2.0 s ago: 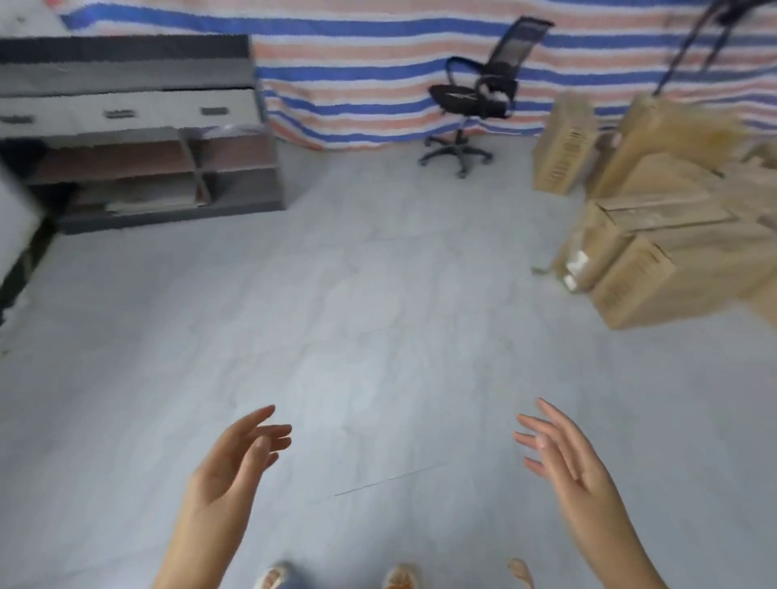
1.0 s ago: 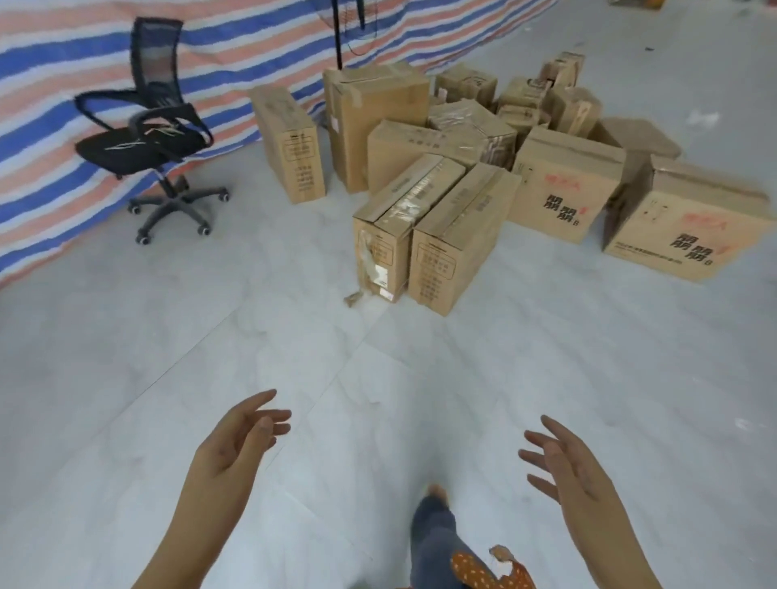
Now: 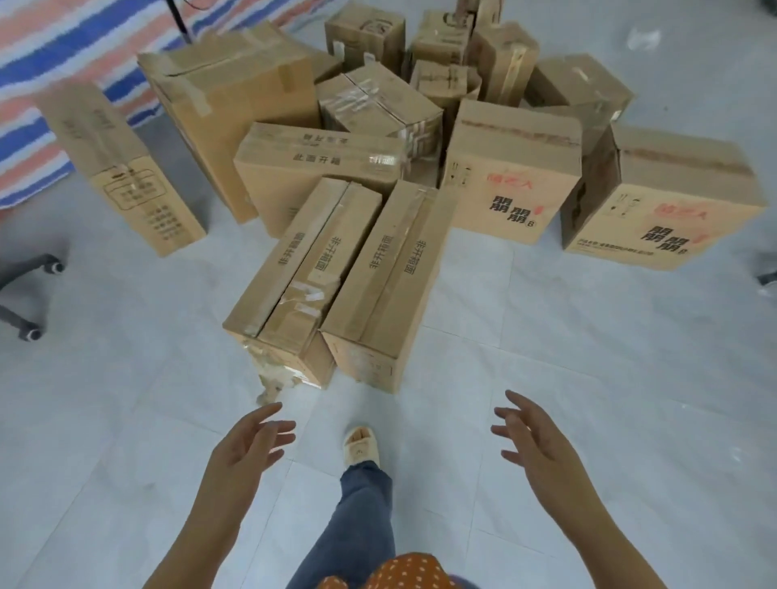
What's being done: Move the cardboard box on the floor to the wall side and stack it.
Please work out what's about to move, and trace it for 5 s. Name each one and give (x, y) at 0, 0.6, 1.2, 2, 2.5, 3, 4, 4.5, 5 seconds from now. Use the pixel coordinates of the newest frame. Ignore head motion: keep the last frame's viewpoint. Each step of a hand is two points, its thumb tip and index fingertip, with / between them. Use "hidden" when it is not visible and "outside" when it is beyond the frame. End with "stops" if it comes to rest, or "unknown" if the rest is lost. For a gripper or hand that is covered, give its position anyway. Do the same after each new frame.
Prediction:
narrow cardboard box with brown tape: (388, 279) (388, 279) (425, 288) (426, 283) (425, 269) (457, 291) outside hidden hidden
left hand: (268, 420)/(285, 406) (337, 322)/(324, 318) (393, 346)/(390, 347) (391, 278)/(385, 284) (389, 253)/(382, 259) (408, 276)/(404, 284) unknown
right hand: (509, 415)/(501, 393) (413, 343)/(417, 344) (455, 347)/(458, 344) (474, 285)/(473, 284) (462, 268)/(463, 267) (514, 297)/(512, 298) unknown

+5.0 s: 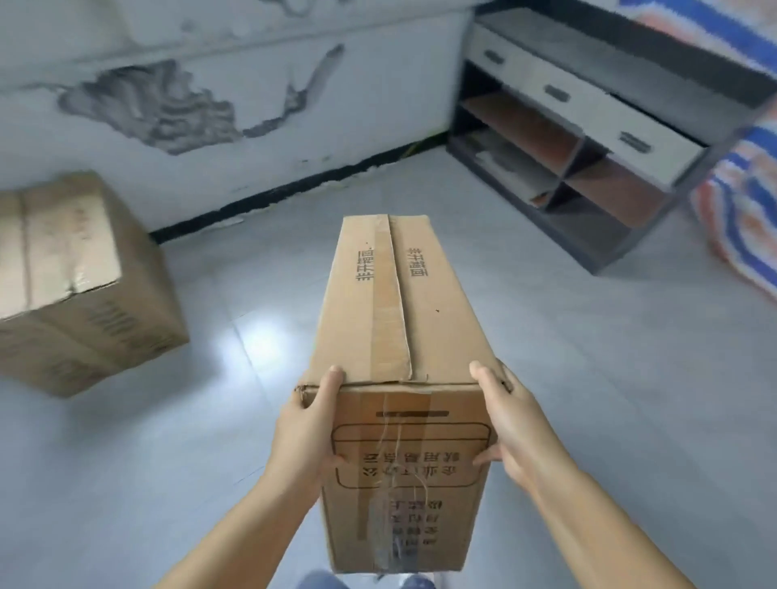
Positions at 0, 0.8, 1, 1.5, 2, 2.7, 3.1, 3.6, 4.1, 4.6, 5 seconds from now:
narrow cardboard box with brown tape: (398, 364) (126, 168) (123, 154) (140, 203) (142, 220) (142, 214) (142, 214) (142, 214) (142, 214) hidden hidden
left hand: (338, 367)/(339, 385) (36, 147)/(52, 163) (52, 149)/(68, 169) (114, 229)/(112, 236) (140, 285)/(148, 288) (98, 260)/(109, 269) outside/(0, 172) outside (9, 162)/(47, 154) (225, 321)/(243, 321) (421, 392)/(450, 407)
right hand: (479, 363)/(481, 348) (154, 130)/(156, 131) (148, 126)/(154, 127) (182, 210)/(183, 205) (195, 256)/(195, 253) (189, 242)/(198, 242) (148, 167)/(135, 150) (144, 160)/(139, 136) (164, 286)/(180, 261) outside outside

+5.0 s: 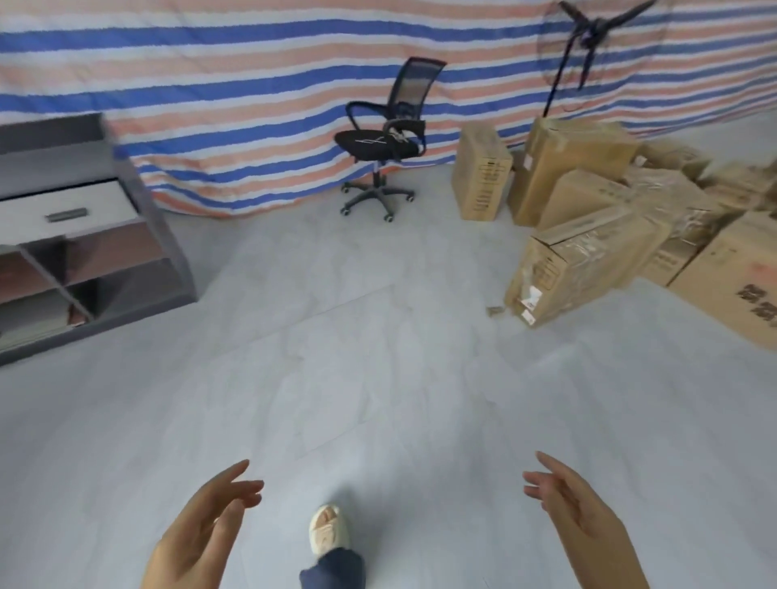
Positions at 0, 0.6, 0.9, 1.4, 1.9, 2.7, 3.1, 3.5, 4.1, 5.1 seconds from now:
narrow cardboard box with torn dangling tape: (583, 261) (583, 261) (583, 261) (583, 261) (583, 261) (584, 255) (577, 231) (568, 234) (556, 214) (383, 310)
left hand: (235, 511)/(259, 477) (373, 244)/(389, 231) (425, 208)/(440, 199) (500, 178)/(509, 172) (539, 165)/(546, 166) (549, 230)/(545, 237) (558, 198)/(553, 203) (565, 191)/(554, 201) (554, 189)/(549, 195) (417, 320)/(403, 336)
right hand: (541, 493)/(528, 463) (532, 307)/(531, 290) (581, 258)/(574, 251) (602, 216)/(601, 208) (611, 202)/(606, 203) (574, 250)/(574, 261) (591, 216)/(591, 220) (603, 204)/(601, 211) (597, 181)/(595, 191) (394, 256)/(386, 260)

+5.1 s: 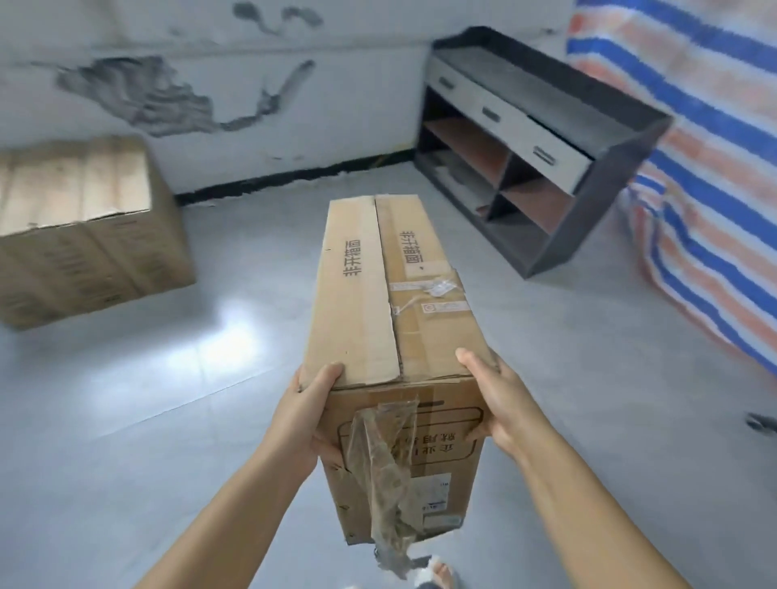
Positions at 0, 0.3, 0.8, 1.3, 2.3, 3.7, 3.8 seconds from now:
narrow cardboard box with torn dangling tape: (391, 352) (314, 302) (233, 234) (195, 184) (213, 210) (210, 217) (210, 217)
left hand: (337, 363)/(334, 358) (245, 285)/(248, 291) (155, 180)/(157, 184) (92, 110)/(90, 113) (166, 189)/(165, 193) (66, 97)/(72, 90) (57, 89)/(63, 80)
right hand: (456, 350)/(455, 346) (351, 261)/(351, 265) (238, 154)/(239, 162) (170, 102)/(169, 107) (212, 184)/(213, 184) (169, 95)/(160, 83) (165, 86)/(156, 73)

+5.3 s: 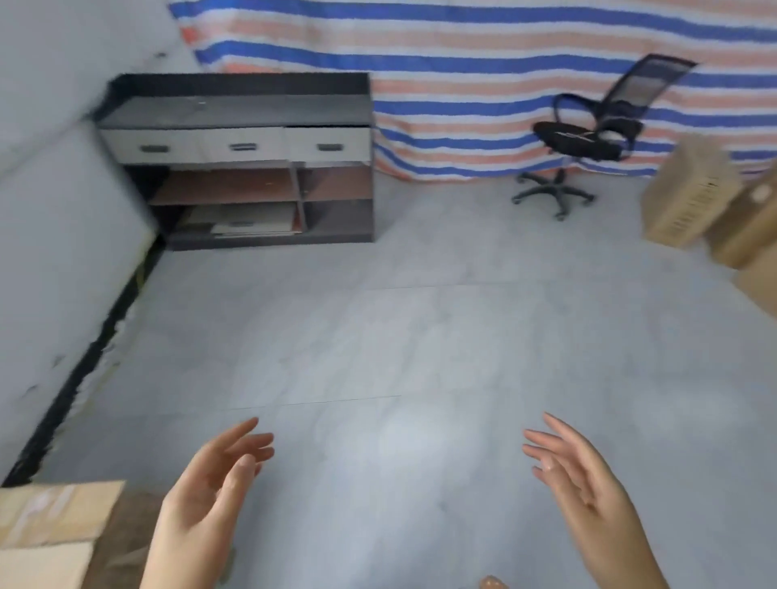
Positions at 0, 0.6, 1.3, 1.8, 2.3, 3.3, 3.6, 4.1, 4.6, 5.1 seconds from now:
narrow cardboard box with clear tape and shipping labels: (760, 279) (760, 279) (760, 279) (760, 279) (760, 279) (760, 279) (760, 279) (760, 279) (760, 279) outside
left hand: (243, 461)/(260, 422) (623, 378)/(653, 363) (734, 231)/(764, 223) outside outside outside outside outside outside outside
right hand: (546, 463)/(538, 423) outside outside outside outside outside outside outside outside outside

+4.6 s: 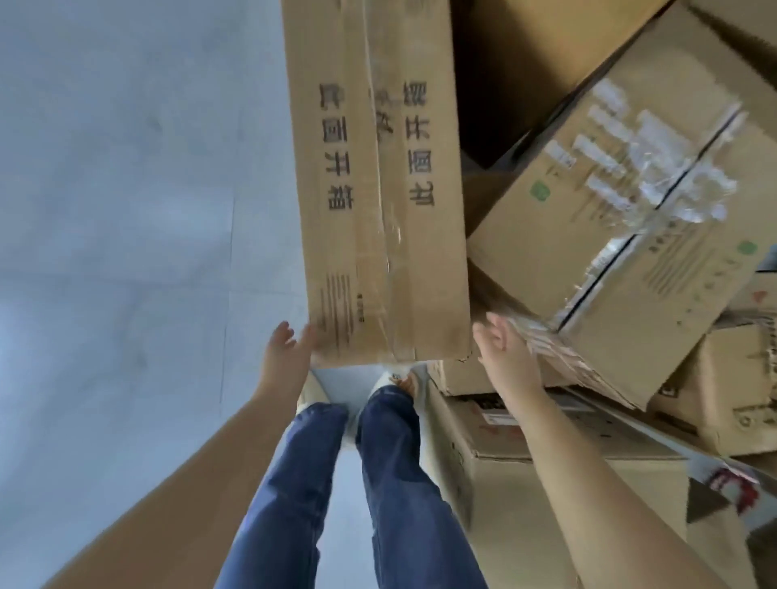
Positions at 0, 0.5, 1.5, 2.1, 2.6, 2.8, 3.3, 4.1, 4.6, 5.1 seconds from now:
narrow cardboard box with clear tape and shipping labels: (379, 170) (363, 183) (298, 239) outside outside outside outside hidden hidden hidden
left hand: (314, 321)/(292, 319) (296, 340)/(293, 333) outside/(12, 287) unknown
right hand: (475, 322)/(483, 310) (444, 329)/(443, 319) (323, 220)/(358, 235) unknown

